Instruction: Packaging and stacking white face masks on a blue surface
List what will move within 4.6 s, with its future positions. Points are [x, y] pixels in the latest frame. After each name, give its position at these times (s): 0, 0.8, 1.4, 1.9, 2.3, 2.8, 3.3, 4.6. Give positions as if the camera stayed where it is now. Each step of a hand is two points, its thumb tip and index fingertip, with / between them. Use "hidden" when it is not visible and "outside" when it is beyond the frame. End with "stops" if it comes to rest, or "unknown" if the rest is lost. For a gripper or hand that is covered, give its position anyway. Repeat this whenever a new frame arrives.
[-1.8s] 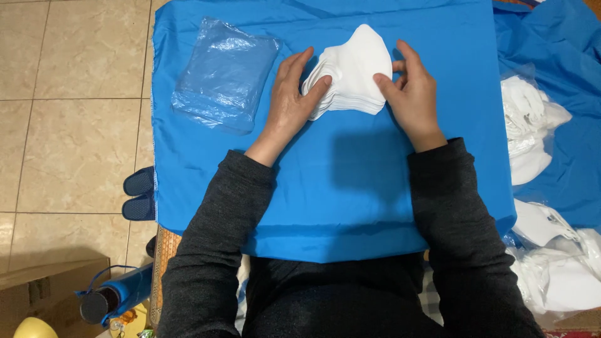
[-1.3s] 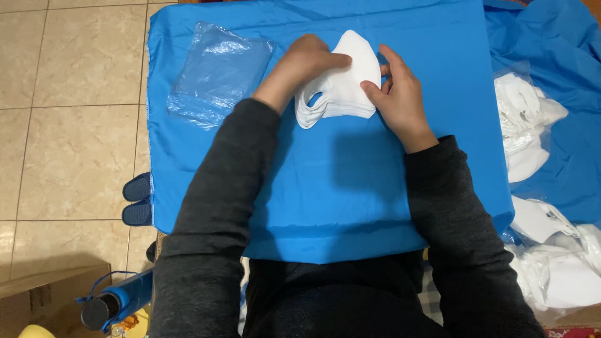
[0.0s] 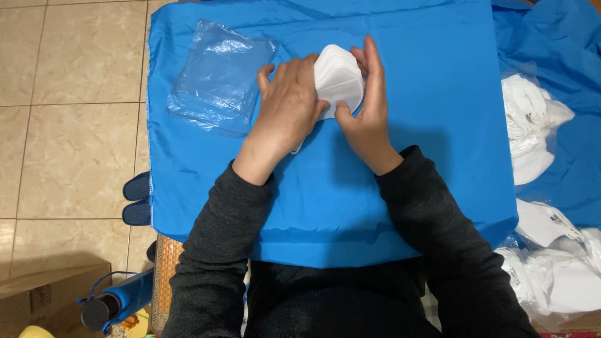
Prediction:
stack of white face masks: [334, 83] [333, 84] [335, 86] [331, 85] [330, 88] [342, 92] [330, 122] [330, 122]
clear plastic bag: [221, 76] [221, 76] [221, 76] [221, 76] [221, 76] [221, 76] [221, 76] [305, 45]
left hand: [323, 106]/[317, 58] [327, 104]/[320, 71] [334, 104]/[321, 72] [331, 101]/[318, 72] [333, 101]/[319, 73] [318, 123]/[314, 85] [306, 155]/[291, 125] [289, 73]/[295, 54]
right hand: [343, 101]/[368, 43] [332, 101]/[350, 52] [350, 104]/[382, 49] [346, 108]/[357, 60] [350, 97]/[377, 32] [363, 81]/[371, 42] [338, 105]/[338, 66] [342, 105]/[341, 63]

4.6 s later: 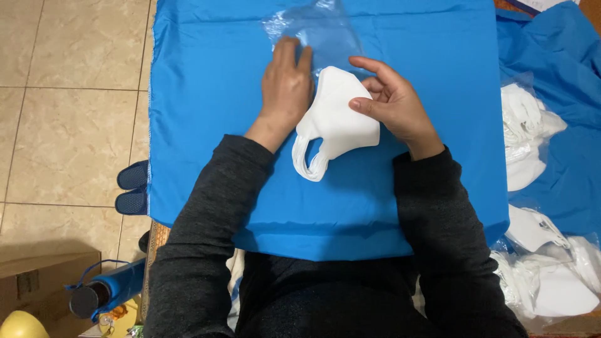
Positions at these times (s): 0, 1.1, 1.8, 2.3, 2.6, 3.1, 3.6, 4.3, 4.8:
stack of white face masks: [337, 117] [335, 115] [334, 112] [333, 108] [327, 101] [325, 96] [325, 91] [333, 78] [333, 69]
clear plastic bag: [315, 39] [325, 40] [334, 42] [334, 46] stops
left hand: [297, 67]/[305, 48] [317, 65]/[320, 50] [322, 78]/[328, 60] [322, 91]/[305, 68] [314, 85]/[305, 68] [312, 78]/[312, 74] [302, 80]/[315, 77] [305, 88]/[314, 80] [307, 89]/[311, 67]
right hand: [351, 101]/[352, 59] [341, 100]/[346, 62] [348, 96]/[339, 80] [348, 91]/[341, 77] [334, 144]/[334, 77] [334, 101]/[327, 78] [338, 91]/[329, 73] [358, 81]/[330, 57] [351, 81]/[316, 53]

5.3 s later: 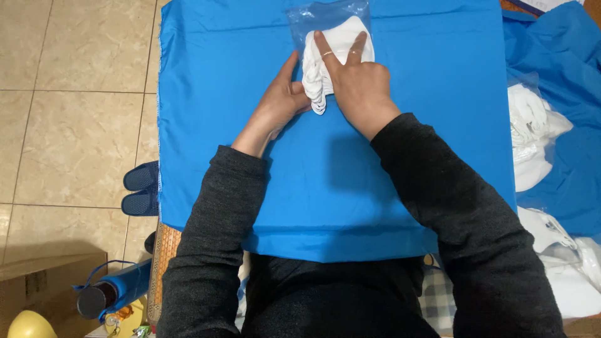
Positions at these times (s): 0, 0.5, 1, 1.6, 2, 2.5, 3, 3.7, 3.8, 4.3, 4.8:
stack of white face masks: [338, 54] [331, 39] [328, 42] [327, 39] [332, 38] stops
left hand: [319, 92]/[294, 53] [320, 108]/[293, 57] [313, 108]/[288, 49] [330, 86]/[334, 66] [323, 63]/[306, 25] [329, 95]/[308, 66] [310, 73]/[303, 64] [324, 85]/[324, 48] [329, 76]/[332, 40] [318, 66]/[328, 44] [312, 73]/[320, 42]
right hand: [353, 75]/[319, 35] [347, 60]/[303, 22] [345, 76]/[326, 37] [329, 83]/[332, 56] [329, 83]/[336, 56] [337, 89]/[339, 56] [336, 86]/[342, 57] [349, 81]/[351, 56] [344, 86]/[348, 54] [349, 80]/[345, 60] [348, 89]/[340, 60]

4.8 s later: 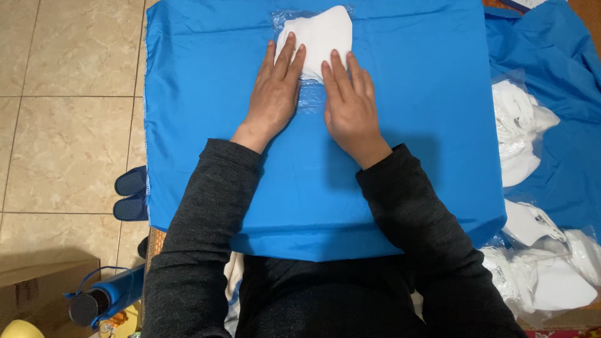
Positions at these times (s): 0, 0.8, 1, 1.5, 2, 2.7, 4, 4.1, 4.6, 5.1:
stack of white face masks: [316, 43] [316, 43] [316, 43] [316, 43] [316, 43] [316, 43] [312, 68] [316, 65] [377, 98] hidden
clear plastic bag: [314, 56] [314, 56] [314, 56] [316, 54] [316, 52] [317, 46] [311, 68] [316, 65] [375, 98] hidden
left hand: [298, 76]/[303, 46] [287, 78]/[290, 79] [288, 78]/[292, 80] [294, 83]/[291, 81] [298, 96]/[294, 79] [291, 71]/[287, 73] [299, 89]/[298, 82] [300, 88]/[302, 78] [331, 126]/[346, 104] [313, 84]/[321, 74]
right hand: [332, 92]/[322, 64] [317, 113]/[301, 99] [320, 113]/[301, 100] [330, 120]/[319, 91] [344, 104]/[331, 92] [350, 73]/[346, 76] [347, 79]/[353, 80] [357, 73]/[367, 51] [398, 126]/[399, 87] unknown

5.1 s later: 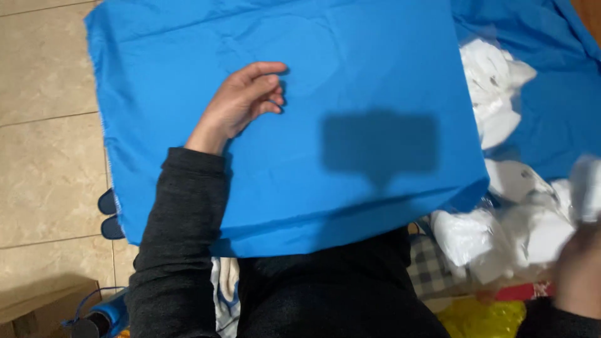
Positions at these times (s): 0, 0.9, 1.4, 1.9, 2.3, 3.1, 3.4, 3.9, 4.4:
stack of white face masks: hidden hidden hidden hidden [491, 107] [294, 100] [280, 79] [292, 92] [338, 76]
clear plastic bag: hidden hidden hidden hidden [492, 111] [291, 111] [276, 85] [284, 68] [221, 60]
left hand: [277, 80]/[286, 69] [304, 82]/[312, 74] [309, 80]/[316, 71] [307, 86]/[313, 76] [298, 89]/[306, 78] [275, 76]/[284, 66] [254, 60]/[256, 49] [259, 47]/[274, 31] [162, 1]/[162, 2]

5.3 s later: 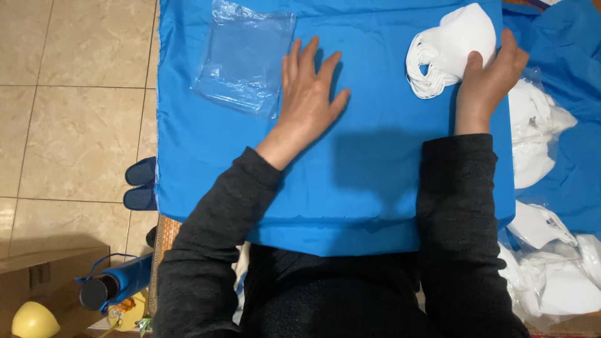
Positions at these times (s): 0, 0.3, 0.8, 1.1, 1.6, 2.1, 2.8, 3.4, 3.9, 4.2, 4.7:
clear plastic bag: [245, 58] [244, 59] [219, 54] stops
single white face mask: hidden hidden hidden hidden hidden [462, 41] [457, 39] [359, 68] [355, 77] stops
left hand: [346, 89]/[338, 53] [286, 73]/[296, 43] [258, 73]/[273, 45] [310, 73]/[325, 55] [315, 74]/[326, 62] [316, 77]/[327, 65] [326, 79]/[329, 61] [319, 69]/[318, 44] [306, 74]/[312, 58] [304, 75]/[311, 59] [311, 78]/[310, 59]
right hand: [478, 51]/[509, 30] [478, 56]/[500, 37] [482, 51]/[507, 28] [486, 52]/[508, 32] [475, 57]/[501, 45] [473, 57]/[492, 51] [477, 46]/[489, 47] [385, 74]/[381, 53] [378, 83]/[375, 67] [377, 80]/[373, 73] [414, 59]/[409, 48]

